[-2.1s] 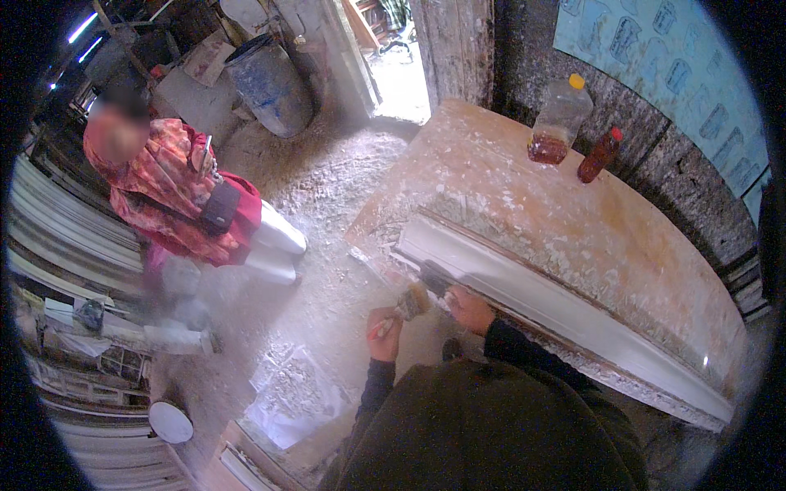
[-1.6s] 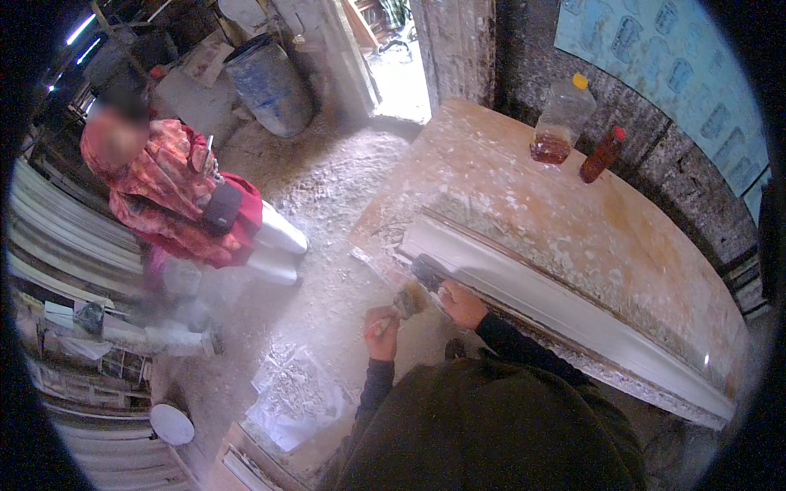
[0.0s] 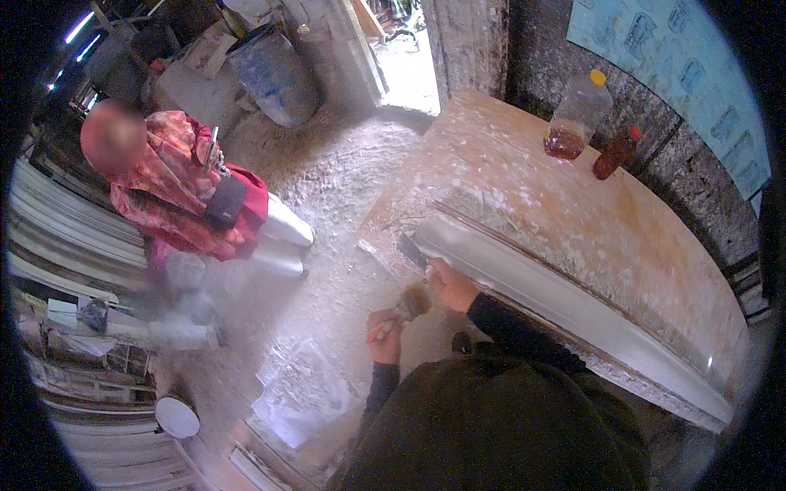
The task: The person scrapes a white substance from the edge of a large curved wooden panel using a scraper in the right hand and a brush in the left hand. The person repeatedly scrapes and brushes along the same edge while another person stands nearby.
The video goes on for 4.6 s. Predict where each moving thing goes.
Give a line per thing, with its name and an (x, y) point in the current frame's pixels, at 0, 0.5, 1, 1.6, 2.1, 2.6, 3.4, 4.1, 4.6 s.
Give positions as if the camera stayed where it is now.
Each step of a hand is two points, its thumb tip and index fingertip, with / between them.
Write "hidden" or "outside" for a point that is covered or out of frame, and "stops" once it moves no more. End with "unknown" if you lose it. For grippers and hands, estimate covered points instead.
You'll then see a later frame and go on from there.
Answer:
metal scraper with white handle: (416, 255) (535, 291) (544, 302) (604, 323) (607, 341) (579, 377) (680, 408) (686, 412) (687, 420)
paintbrush with red-tipped handle: (404, 311) (454, 288) (430, 257) (445, 247) (541, 284) (452, 260) (606, 368) (656, 390) (648, 350)
left hand: (399, 319)/(397, 318) (429, 306)/(427, 295) (431, 284)/(433, 272) (433, 248)/(431, 241) (542, 306)/(551, 296) (431, 263)/(427, 253) (593, 381)/(597, 376) (647, 396)/(648, 392) (648, 357)/(646, 352)
right hand: (431, 275)/(434, 262) (541, 315)/(543, 305) (549, 329)/(552, 320) (598, 350)/(602, 341) (598, 370)/(606, 359) (573, 390)/(578, 380) (667, 421)/(671, 418) (677, 425)/(679, 423) (679, 435)/(681, 432)

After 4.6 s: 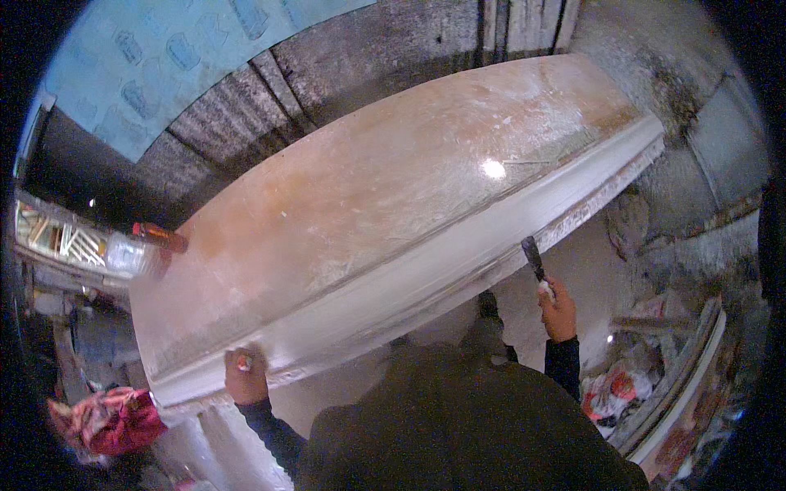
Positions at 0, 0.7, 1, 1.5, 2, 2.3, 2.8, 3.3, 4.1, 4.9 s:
metal scraper with white handle: (536, 261) (558, 208) (541, 212) (568, 195) (517, 251) (560, 225) (575, 236) (564, 226) (555, 231) (534, 247)
paintbrush with red-tipped handle: (249, 352) (296, 358) (365, 311) (462, 241) (415, 290) (437, 270) (454, 259) (451, 260) (451, 268) (422, 296)
left hand: (262, 354)/(257, 353) (295, 353)/(294, 347) (373, 321)/(366, 314) (462, 259)/(455, 257) (406, 306)/(394, 304) (435, 280)/(431, 275) (455, 269)/(445, 266) (450, 274)/(440, 272) (452, 282)/(444, 278) (425, 312)/(413, 312)
right hand: (542, 291)/(546, 280) (577, 224)/(573, 211) (564, 228)/(557, 215) (585, 215)/(580, 203) (540, 258)/(530, 248) (580, 234)/(571, 224) (596, 246)/(592, 237) (584, 230)/(578, 220) (572, 233)/(565, 224) (549, 250)/(541, 239)

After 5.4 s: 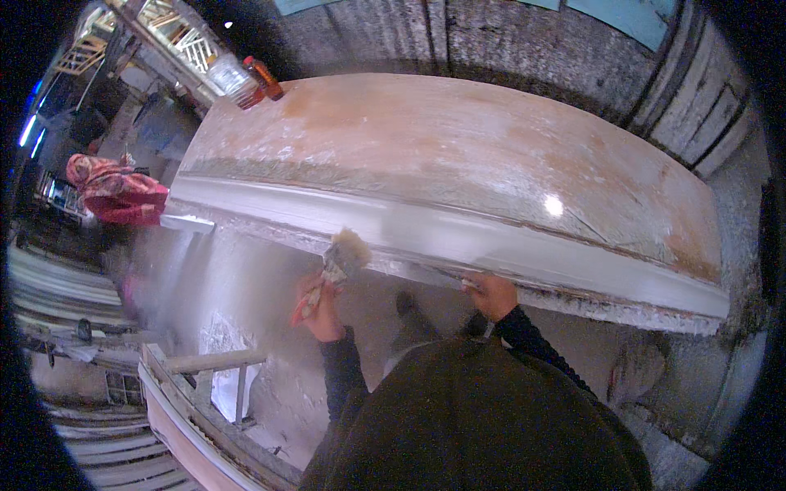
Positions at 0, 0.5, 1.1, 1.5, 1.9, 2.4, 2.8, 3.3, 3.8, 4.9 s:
metal scraper with white handle: (450, 276) (360, 257) (330, 248) (303, 241) (299, 242) (300, 238) (305, 238) (304, 235) (305, 235) (289, 231)
paintbrush with red-tipped handle: (335, 266) (268, 280) (249, 268) (250, 279) (251, 282) (249, 290) (252, 292) (256, 290) (254, 299) (272, 293)
left hand: (327, 283)/(318, 281) (263, 293)/(258, 292) (246, 281)/(242, 281) (246, 290)/(243, 291) (250, 295)/(247, 295) (248, 303)/(244, 303) (253, 305)/(247, 304) (257, 303)/(253, 302) (255, 309)/(253, 311) (272, 307)/(267, 306)
right hand: (464, 289)/(466, 278) (376, 269)/(381, 257) (340, 259)/(345, 247) (314, 252)/(315, 239) (312, 257)/(316, 243) (309, 254)/(310, 240) (315, 255)/(315, 240) (319, 252)/(316, 237) (318, 254)/(313, 237) (308, 253)/(299, 236)

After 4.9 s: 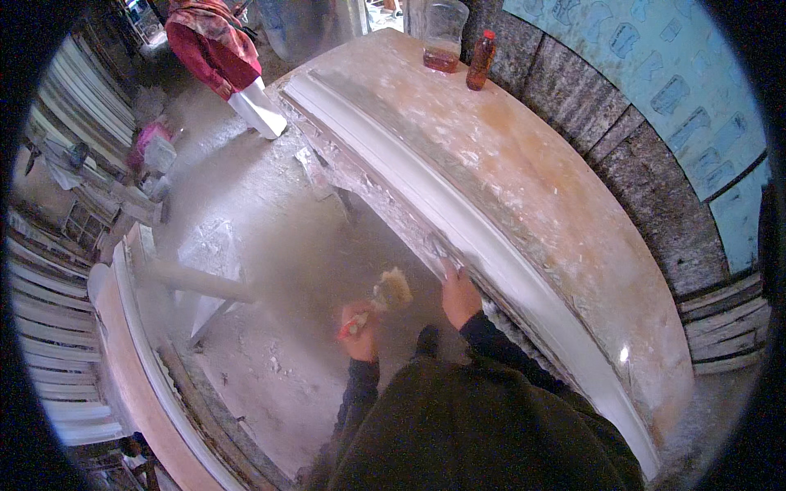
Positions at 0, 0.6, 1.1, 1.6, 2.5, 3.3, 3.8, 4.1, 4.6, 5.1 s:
metal scraper with white handle: (440, 249) (448, 257) (435, 247) (401, 205) (429, 244) (398, 210) (499, 256) (528, 294) (543, 301) (537, 316)
paintbrush with red-tipped handle: (381, 301) (380, 299) (384, 302) (376, 307) (365, 302) (352, 309) (427, 290) (388, 231) (448, 257) (467, 297)
left hand: (372, 316)/(366, 312) (371, 314)/(366, 310) (377, 314)/(373, 311) (371, 319)/(364, 316) (359, 316)/(353, 312) (348, 324)/(343, 322) (414, 302)/(409, 294) (377, 247)/(375, 241) (453, 294)/(458, 276) (454, 312)/(458, 304)
right hand: (449, 286)/(450, 263) (459, 282)/(462, 264) (440, 268)/(444, 248) (406, 228)/(410, 210) (441, 275)/(438, 253) (412, 242)/(407, 221) (507, 285)/(509, 268) (532, 323)/(537, 309) (545, 334)/(549, 320) (543, 345)/(543, 331)

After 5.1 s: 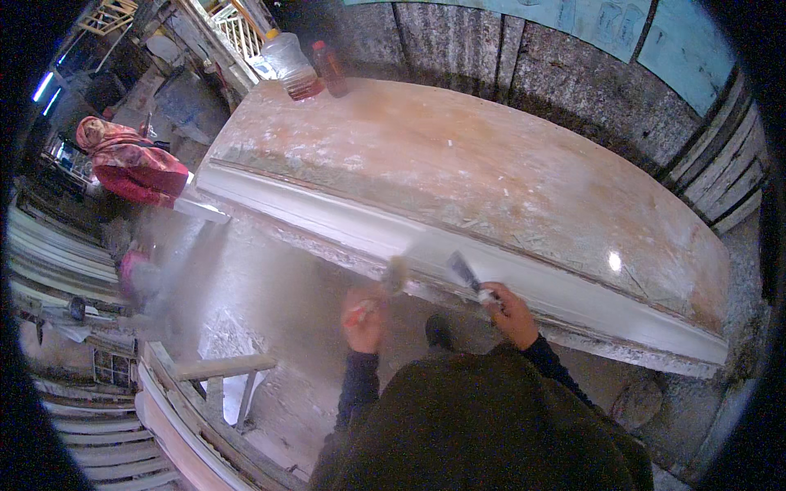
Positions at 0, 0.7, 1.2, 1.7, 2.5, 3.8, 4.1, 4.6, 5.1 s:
metal scraper with white handle: (468, 275) (630, 342) (671, 356) (663, 341) (664, 348) (609, 338) (640, 344) (697, 361) (721, 365)
paintbrush with red-tipped handle: (386, 287) (601, 320) (572, 318) (603, 337) (629, 362) (561, 318) (581, 330) (663, 341) (679, 361)
left hand: (380, 306)/(379, 297) (599, 335)/(602, 329) (557, 331)/(557, 325) (598, 352)/(595, 342) (627, 364)/(625, 357) (557, 329)/(551, 322) (575, 339)/(574, 332) (659, 350)/(660, 345) (679, 367)/(677, 364)
right hand: (487, 301)/(484, 287) (642, 356)/(641, 345) (678, 374)/(679, 366) (673, 360)/(673, 349) (672, 368)/(673, 356) (621, 356)/(619, 344) (650, 357)/(649, 346) (705, 371)/(704, 362) (724, 380)/(726, 371)

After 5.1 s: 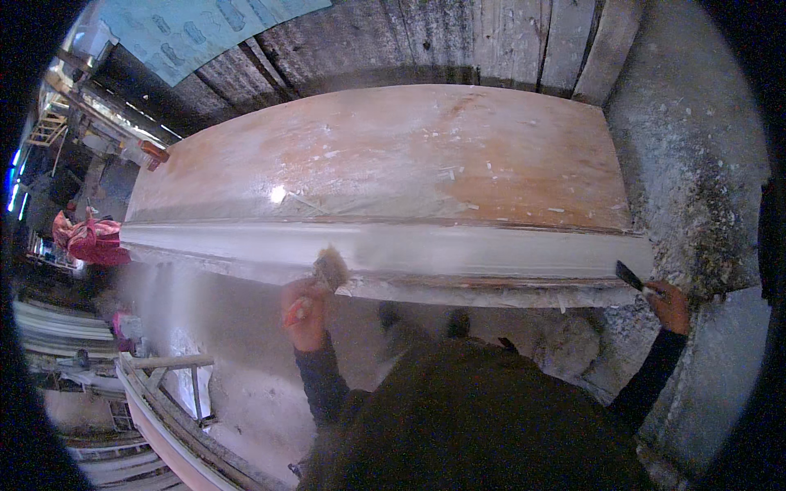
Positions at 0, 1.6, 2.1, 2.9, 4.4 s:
metal scraper with white handle: (632, 279) (446, 274) (423, 271) (435, 249) (556, 282)
paintbrush with red-tipped handle: (321, 280) (323, 312) (322, 311) (316, 319) (394, 295)
left hand: (317, 288)/(311, 284) (320, 322)/(313, 321) (319, 325)/(313, 323) (312, 333)/(305, 330) (384, 314)/(381, 302)
right hand: (651, 305)/(653, 286) (477, 280)/(474, 272) (451, 280)/(447, 269) (464, 263)/(459, 251) (574, 309)/(577, 295)

